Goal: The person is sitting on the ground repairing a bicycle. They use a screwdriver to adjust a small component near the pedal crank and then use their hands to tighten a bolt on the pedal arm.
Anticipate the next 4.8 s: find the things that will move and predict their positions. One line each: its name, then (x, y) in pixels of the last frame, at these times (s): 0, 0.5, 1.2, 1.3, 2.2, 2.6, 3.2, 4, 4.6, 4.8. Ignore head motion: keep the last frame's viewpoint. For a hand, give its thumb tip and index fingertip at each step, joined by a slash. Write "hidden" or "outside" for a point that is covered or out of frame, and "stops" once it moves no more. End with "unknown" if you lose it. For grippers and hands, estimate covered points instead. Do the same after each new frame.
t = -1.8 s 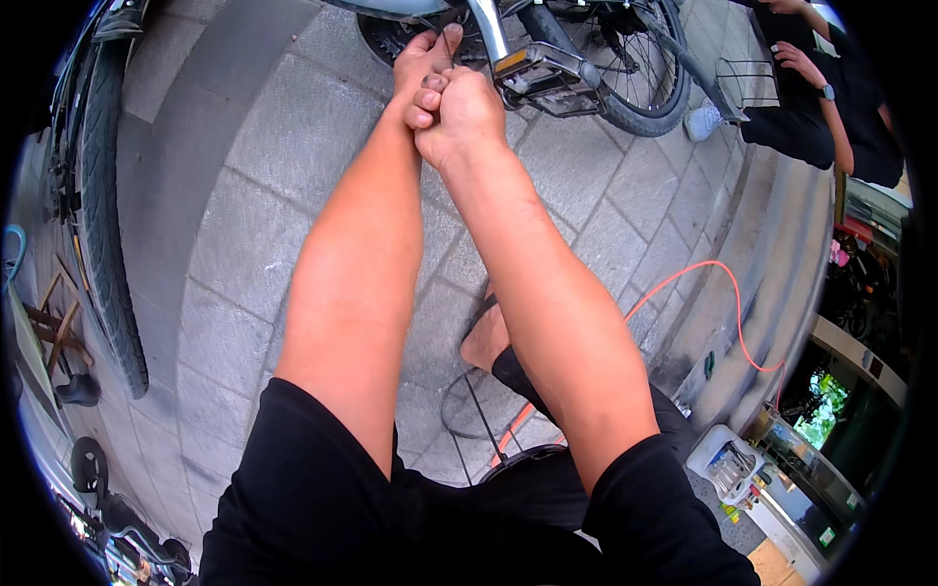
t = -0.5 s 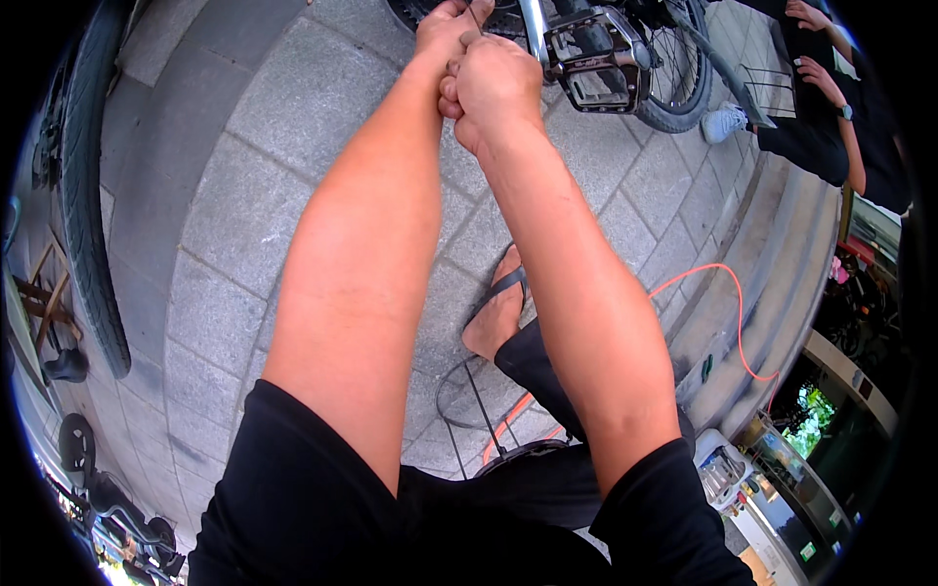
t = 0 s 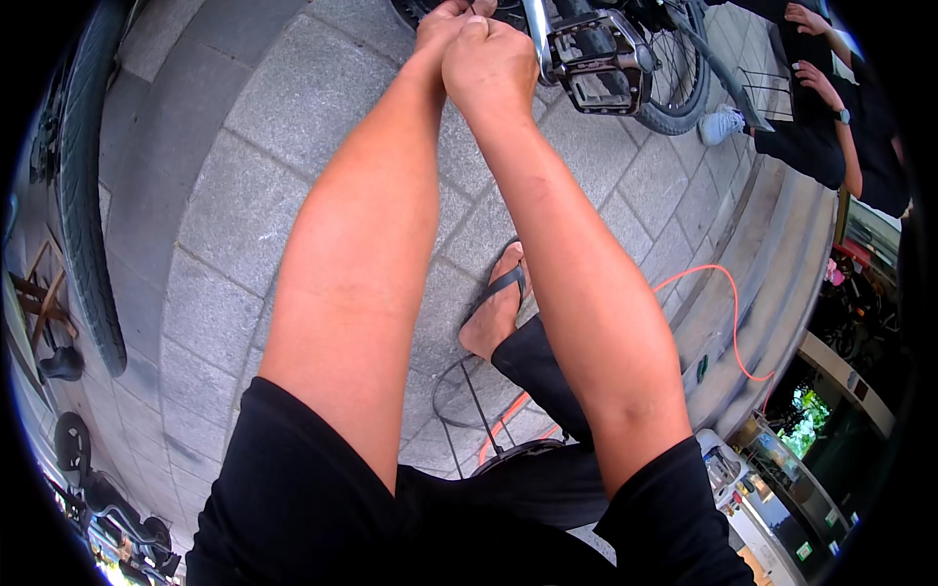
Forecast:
right hand: (475, 26)/(472, 28) (475, 27)/(489, 29) (482, 6)/(459, 12) (500, 13)/(480, 18) (469, 14)/(479, 24) (482, 2)/(466, 25) (470, 55)/(471, 18) (445, 29)/(461, 27) (483, 14)/(473, 33) (477, 16)/(466, 28)

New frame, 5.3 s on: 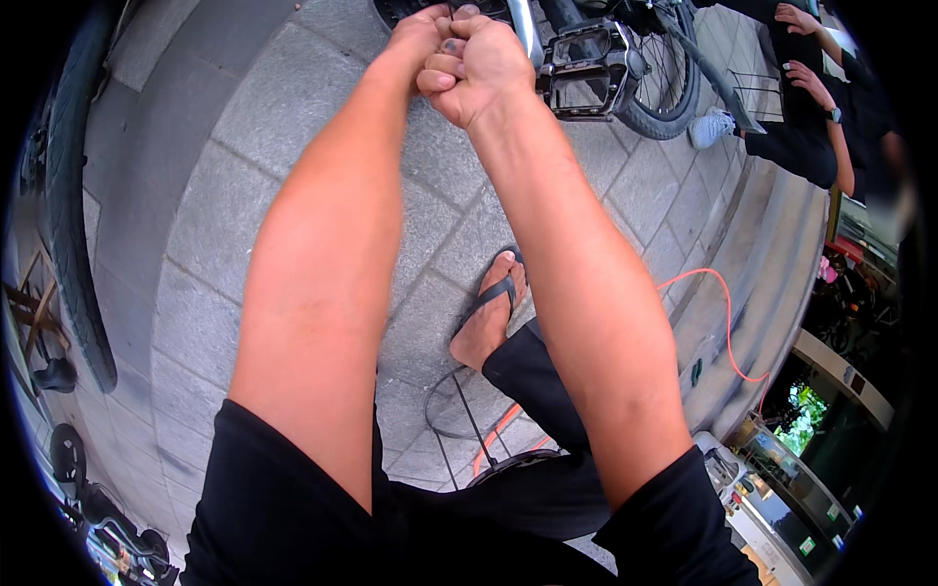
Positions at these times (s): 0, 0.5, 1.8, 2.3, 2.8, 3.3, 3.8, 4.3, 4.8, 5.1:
thin metal screwdriver: (451, 16) (461, 45) (535, 94) (495, 74) (468, 24) (469, 29) (469, 33) (470, 37) (470, 29) (470, 25)
left hand: (468, 8)/(466, 20) (474, 6)/(469, 20) outside/(459, 1) outside/(462, 6) outside/(457, 9) (461, 4)/(465, 17) (446, 5)/(443, 15) (456, 3)/(449, 8) (458, 10)/(458, 5) (459, 14)/(460, 11)
right hand: (456, 27)/(459, 23) (458, 65)/(447, 75) (536, 100)/(533, 109) (504, 93)/(483, 102) (479, 31)/(461, 26) (442, 4)/outside (451, 14)/(436, 14) (479, 50)/(453, 52) (449, 26)/(460, 20) (441, 34)/(442, 27)

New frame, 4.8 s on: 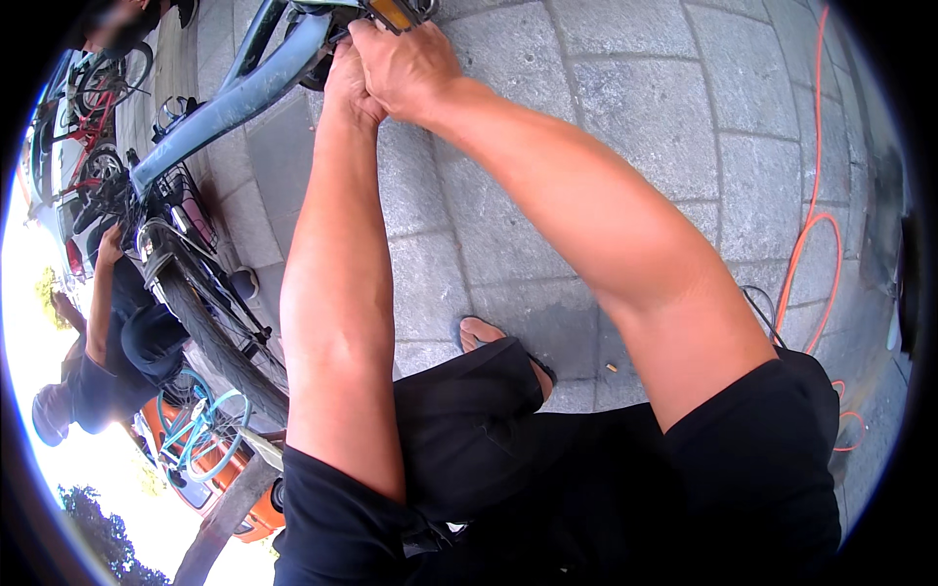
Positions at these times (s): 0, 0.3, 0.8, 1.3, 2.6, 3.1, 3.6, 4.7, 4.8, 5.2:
thin metal screwdriver: (380, 30) (373, 30) (361, 30) (374, 31) hidden hidden hidden (382, 52) (378, 48) (393, 54)
left hand: (370, 25)/(373, 19) (376, 25)/(376, 22) (367, 29)/(372, 30) (365, 26)/(373, 32) (359, 46)/(358, 33) (354, 40)/(377, 36) (342, 43)/(367, 47) (338, 35)/(304, 18) (339, 35)/(305, 17) (343, 37)/(312, 25)
right hand: (362, 51)/(364, 37) (371, 57)/(370, 50) (395, 63)/(396, 58) (393, 63)/(397, 53) (363, 89)/(356, 61) (362, 100)/(356, 89) (385, 89)/(377, 71) (402, 53)/(392, 59) (395, 51)/(387, 54) (405, 57)/(402, 58)

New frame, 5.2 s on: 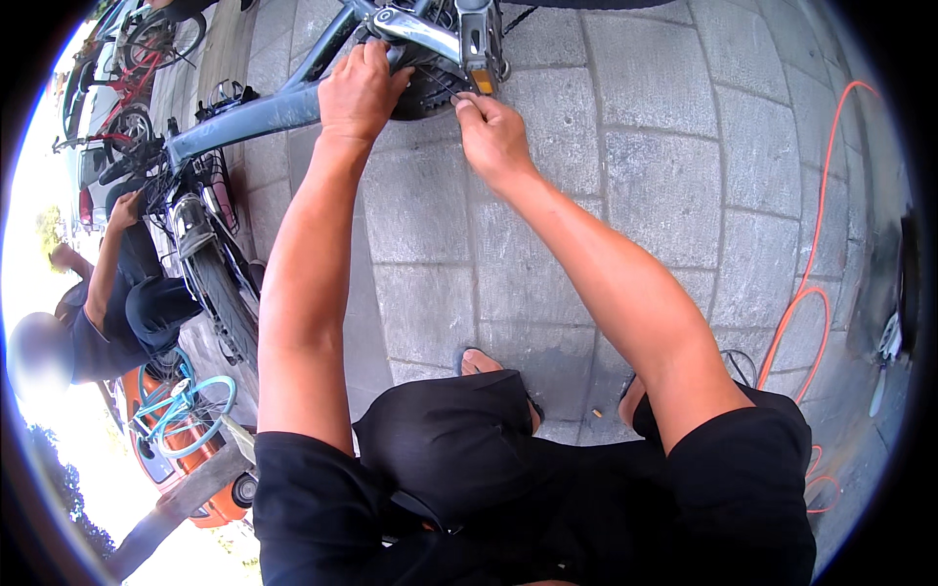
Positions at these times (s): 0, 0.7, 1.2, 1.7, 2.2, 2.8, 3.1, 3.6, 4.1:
thin metal screwdriver: (451, 97) (452, 99) (448, 88) (535, 57) (561, 22) (555, 36) (500, 113) hidden hidden
left hand: (408, 69)/(383, 51) (408, 69)/(381, 65) (407, 73)/(385, 63) (428, 33)/(444, 45) (432, 36)/(437, 50) (439, 44)/(440, 45) (443, 46)/(432, 52) (446, 47)/(442, 50) (443, 53)/(443, 56)
right hand: (463, 102)/(458, 101) (464, 109)/(458, 104) (459, 101)/(458, 93) (550, 72)/(541, 66) (581, 40)/(569, 33) (579, 48)/(569, 35) (530, 141)/(512, 104) (433, 111)/(445, 66) (455, 109)/(430, 77)

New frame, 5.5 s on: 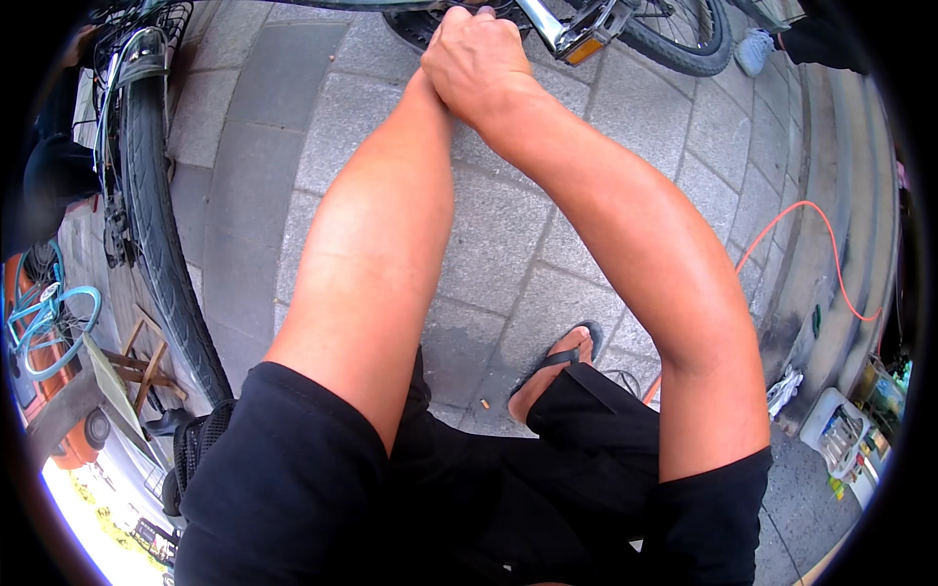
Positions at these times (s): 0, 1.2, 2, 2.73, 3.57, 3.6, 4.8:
left hand: (480, 12)/(484, 10) (477, 12)/(489, 7) (483, 11)/(491, 5) (486, 12)/(492, 5) (497, 1)/outside (497, 2)/outside (491, 6)/outside
right hand: (457, 61)/(458, 47) (483, 62)/(478, 35) (469, 56)/(469, 41) (470, 61)/(469, 44) (482, 53)/(480, 39) (482, 54)/(481, 40) (488, 13)/(501, 37)

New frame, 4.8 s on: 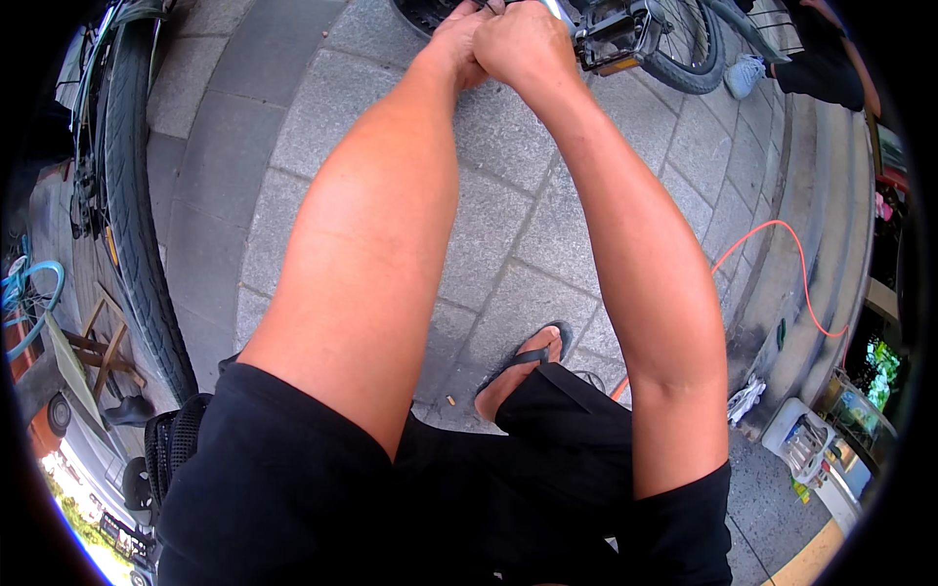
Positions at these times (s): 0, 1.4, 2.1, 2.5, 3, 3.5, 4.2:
left hand: (501, 1)/outside (495, 7)/(498, 6) (477, 4)/(482, 4) (480, 1)/(484, 7) outside/(507, 1) unknown
right hand: (503, 6)/(510, 32) (498, 29)/(500, 26) (491, 13)/(499, 1) (488, 17)/(496, 6) (501, 38)/(496, 40) (506, 21)/(499, 46) (507, 13)/(506, 39)

